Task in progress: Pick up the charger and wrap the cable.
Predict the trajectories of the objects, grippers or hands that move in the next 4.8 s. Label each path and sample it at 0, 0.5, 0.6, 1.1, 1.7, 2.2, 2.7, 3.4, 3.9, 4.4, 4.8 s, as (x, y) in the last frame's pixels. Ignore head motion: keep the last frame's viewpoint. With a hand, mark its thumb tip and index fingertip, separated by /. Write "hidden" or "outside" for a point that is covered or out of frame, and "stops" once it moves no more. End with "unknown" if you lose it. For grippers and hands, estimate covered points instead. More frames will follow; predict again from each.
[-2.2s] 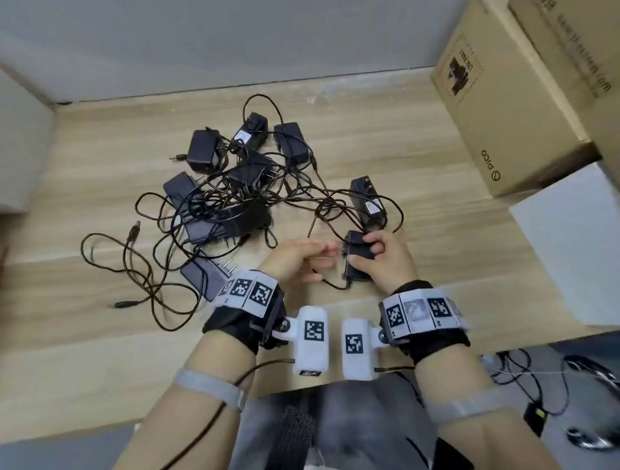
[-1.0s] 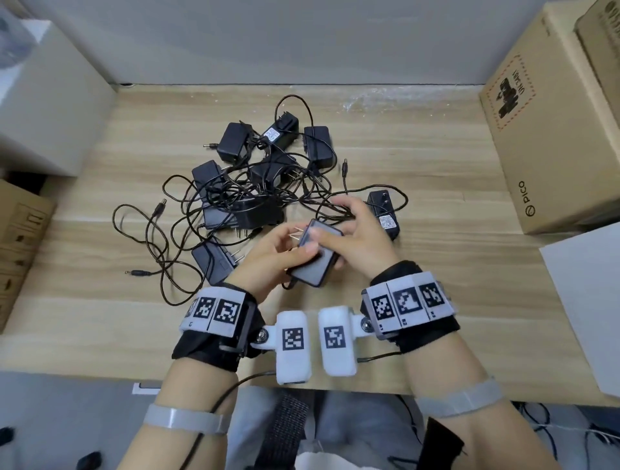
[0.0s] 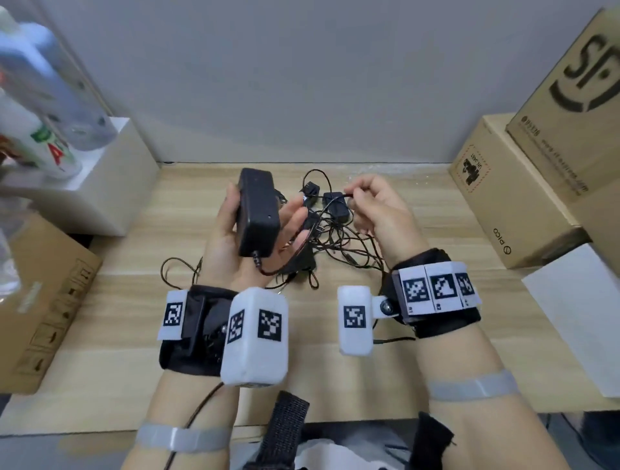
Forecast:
black charger with cable: (258, 212) (213, 169) (163, 164) (304, 189) (317, 189) (324, 191) (321, 185) (312, 185) (327, 177) (340, 213) (338, 173)
left hand: (243, 187)/(284, 197) (195, 144)/(223, 149) (136, 155)/(179, 153) (292, 171)/(308, 168) (311, 175)/(317, 178) (319, 195)/(326, 195) (311, 186)/(329, 180) (308, 185)/(312, 181) (326, 183)/(315, 171) (341, 234)/(340, 205) (335, 182)/(344, 161)
right hand: (352, 192)/(346, 190) (356, 212)/(358, 210) (380, 219)/(382, 218) (350, 213)/(354, 158) (342, 213)/(334, 189) (358, 177)/(367, 173) (360, 188)/(351, 193) (337, 221)/(325, 192) (326, 214)/(320, 211) (341, 183)/(342, 174) (359, 182)/(350, 176)

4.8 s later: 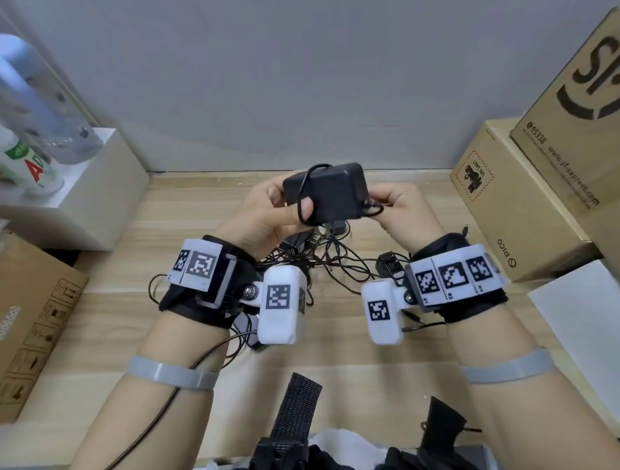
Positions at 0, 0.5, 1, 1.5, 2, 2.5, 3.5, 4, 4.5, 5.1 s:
black charger with cable: (326, 194) (319, 179) (328, 222) (331, 179) (324, 189) (331, 245) (317, 206) (329, 226) (312, 173) (317, 191)
left hand: (319, 210)/(332, 182) (322, 191)/(308, 172) (328, 239)/(326, 208) (331, 202)/(323, 166) (326, 199)/(311, 176) (323, 257)/(329, 225) (318, 223)/(312, 189) (322, 251)/(331, 210) (312, 190)/(302, 164) (314, 206)/(303, 185)
right hand: (351, 200)/(341, 195) (321, 225)/(317, 240) (324, 219)/(328, 215) (339, 209)/(329, 206) (321, 231)/(323, 244) (342, 205)/(347, 202) (326, 230)/(325, 229) (353, 201)/(342, 195) (320, 241)/(309, 230) (326, 217)/(323, 217)

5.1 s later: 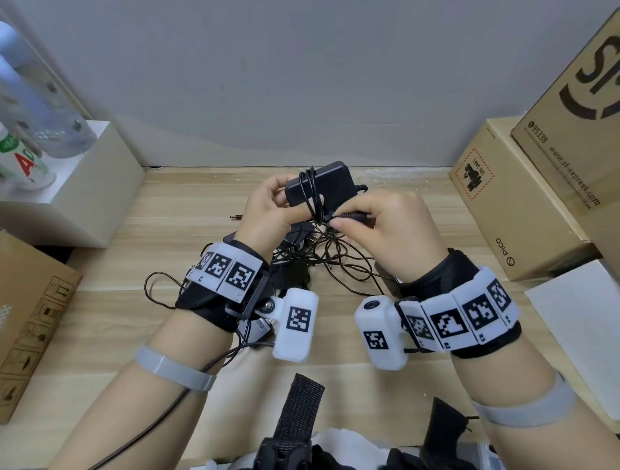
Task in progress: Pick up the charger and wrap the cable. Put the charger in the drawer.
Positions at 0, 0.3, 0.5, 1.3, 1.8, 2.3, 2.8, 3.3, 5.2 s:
black charger with cable: (321, 189) (331, 187) (328, 184) (335, 188) (333, 203) (326, 231) (344, 242) (357, 254) outside
left hand: (318, 204)/(306, 183) (330, 204)/(320, 184) (329, 195)/(311, 177) (335, 207)/(331, 179) (340, 222)/(343, 183) (331, 242)/(340, 210) (346, 238)/(354, 223) (347, 252)/(343, 231) outside
right hand: (330, 216)/(328, 216) (332, 200)/(340, 197) (345, 191)/(353, 180) (345, 196)/(334, 194) (322, 207)/(337, 184) (333, 212)/(328, 195) (338, 196)/(342, 178) (360, 202)/(363, 199) outside

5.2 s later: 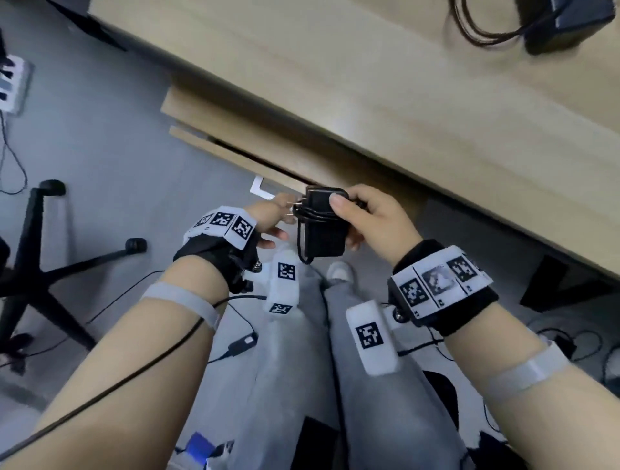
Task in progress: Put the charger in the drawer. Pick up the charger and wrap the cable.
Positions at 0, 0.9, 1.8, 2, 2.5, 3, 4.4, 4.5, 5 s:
black charger with cable: (323, 222) (271, 262) (199, 273) (203, 275) hidden hidden hidden hidden hidden
gray drawer with wooden front: (247, 165) (249, 224) (226, 270) (223, 271) (241, 324) (241, 324) hidden hidden hidden
left hand: (291, 212)/(297, 210) (202, 227)/(145, 217) (164, 313)/(118, 293) (162, 317)/(115, 295) (211, 286)/(202, 259) outside outside outside outside
right hand: (327, 197)/(331, 207) (271, 238)/(278, 251) (204, 266)/(208, 264) (203, 281)/(216, 272) (267, 259)/(256, 255) outside outside outside outside

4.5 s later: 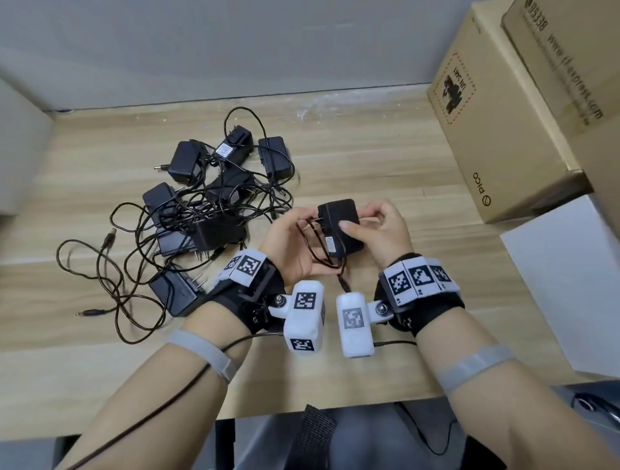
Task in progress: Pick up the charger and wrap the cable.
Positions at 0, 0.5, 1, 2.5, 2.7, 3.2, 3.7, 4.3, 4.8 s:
black charger with white label: (340, 228) (329, 203) (338, 112) (297, 102) (303, 119) (268, 23) (261, 16) (280, 75) (272, 46)
left hand: (325, 215)/(341, 216) (297, 186)/(313, 186) (277, 189)/(274, 200) (298, 59)/(352, 99) (310, 77)/(345, 113) outside/(301, 18) outside/(295, 6) (295, 33)/(316, 59) (293, 20)/(323, 43)
right hand: (343, 219)/(359, 213) (323, 195)/(331, 196) (349, 79)/(342, 96) (348, 40)/(323, 59) (363, 18)/(319, 21) (293, 153)/(286, 135) (328, 143)/(323, 163) (307, 139)/(306, 142) (324, 167)/(335, 138)

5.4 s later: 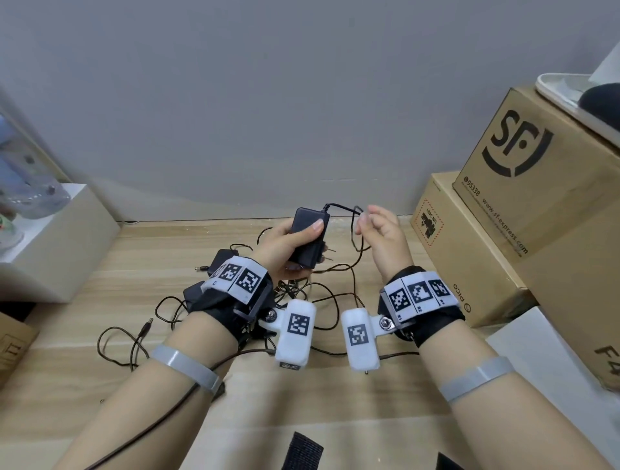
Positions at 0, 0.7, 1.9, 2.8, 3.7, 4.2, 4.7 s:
black charger with white label: (308, 236) (315, 222) (329, 225) (323, 236) (333, 220) (324, 229) (325, 274)
left hand: (323, 220)/(321, 227) (326, 222)/(315, 211) (339, 226)/(330, 222) (326, 241)/(313, 225) (338, 225)/(324, 213) (328, 236)/(311, 215) (323, 285)/(326, 259)
right hand: (359, 215)/(354, 230) (330, 251)/(322, 262) (339, 243)/(335, 256) (320, 265)/(325, 278) (328, 244)/(324, 261) (319, 271)/(321, 282) (362, 198)/(379, 224)

